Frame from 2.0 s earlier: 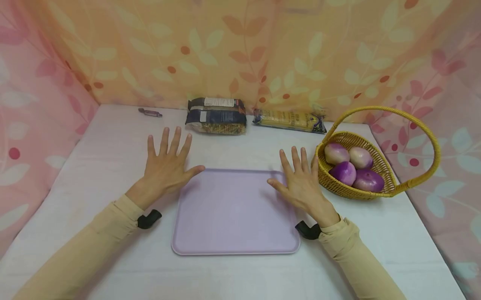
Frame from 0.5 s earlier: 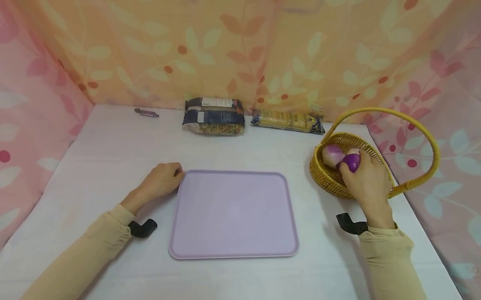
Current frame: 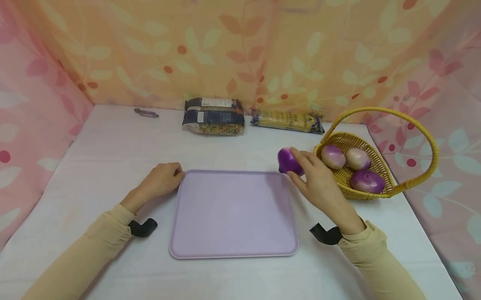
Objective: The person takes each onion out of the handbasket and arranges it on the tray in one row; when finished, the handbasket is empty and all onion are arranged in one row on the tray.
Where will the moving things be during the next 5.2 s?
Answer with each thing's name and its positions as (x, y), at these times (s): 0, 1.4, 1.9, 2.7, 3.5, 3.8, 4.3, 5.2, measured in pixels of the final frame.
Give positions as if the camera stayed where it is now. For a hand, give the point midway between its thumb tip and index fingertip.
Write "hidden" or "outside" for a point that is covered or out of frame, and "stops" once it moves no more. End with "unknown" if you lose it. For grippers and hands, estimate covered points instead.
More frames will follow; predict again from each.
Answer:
purple onion: (290, 162) (225, 188) (214, 188) (193, 190) stops
right hand: (290, 162) (227, 193) (216, 193) (193, 196) (186, 195) (202, 190) (298, 154) (334, 157)

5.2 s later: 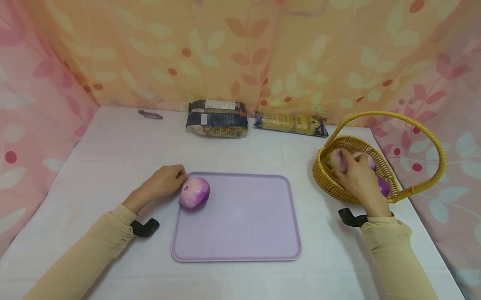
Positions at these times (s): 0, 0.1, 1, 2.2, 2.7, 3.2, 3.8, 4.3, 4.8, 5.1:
purple onion: (338, 160) (338, 160) (340, 163) (283, 191) (281, 191) (266, 191) (255, 191) (250, 191) (246, 190) (242, 190)
right hand: (338, 160) (338, 160) (342, 159) (281, 196) (281, 193) (266, 194) (255, 194) (250, 194) (246, 193) (241, 192)

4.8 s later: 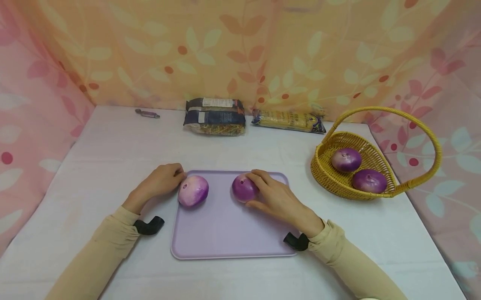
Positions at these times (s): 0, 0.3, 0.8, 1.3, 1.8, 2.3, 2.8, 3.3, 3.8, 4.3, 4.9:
purple onion: (245, 187) (241, 187) (233, 187) (225, 191) (219, 191) (220, 191) (229, 197) stops
dark purple onion: (370, 182) (370, 182) (370, 182) (370, 182) (370, 182) (370, 182) (370, 182) (370, 182) (361, 177) (360, 173) (302, 176)
right hand: (245, 191) (240, 190) (234, 190) (228, 192) (220, 193) (222, 194) (284, 165) (362, 165) (365, 176) (365, 170) (304, 176)

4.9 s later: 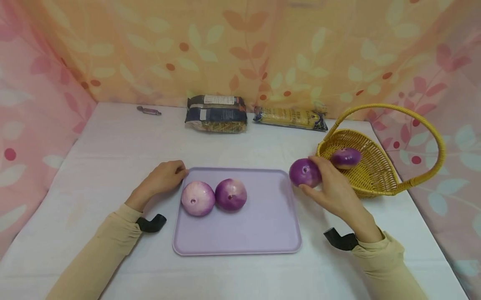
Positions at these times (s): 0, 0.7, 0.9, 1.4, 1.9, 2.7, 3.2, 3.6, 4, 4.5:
dark purple onion: (305, 173) (285, 188) (279, 189) (269, 190) (262, 190) (256, 190) (254, 189) (255, 189) (256, 190) (258, 192)
right hand: (306, 173) (279, 190) (275, 191) (265, 193) (258, 193) (251, 193) stops

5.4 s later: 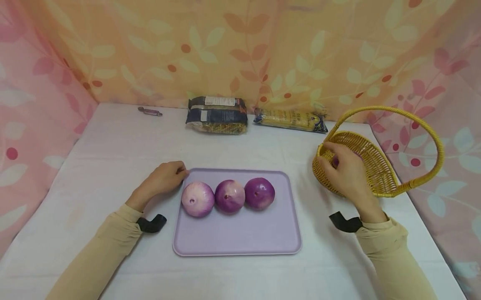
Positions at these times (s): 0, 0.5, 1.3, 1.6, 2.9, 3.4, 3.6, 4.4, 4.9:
white and purple onion: (346, 161) (345, 162) (344, 162) (345, 164) (304, 180) (296, 190) (295, 191) (292, 192) (287, 192)
right hand: (322, 151) (353, 144) (340, 160) (344, 160) (306, 183) (294, 191) (293, 190) (288, 196) (283, 195)

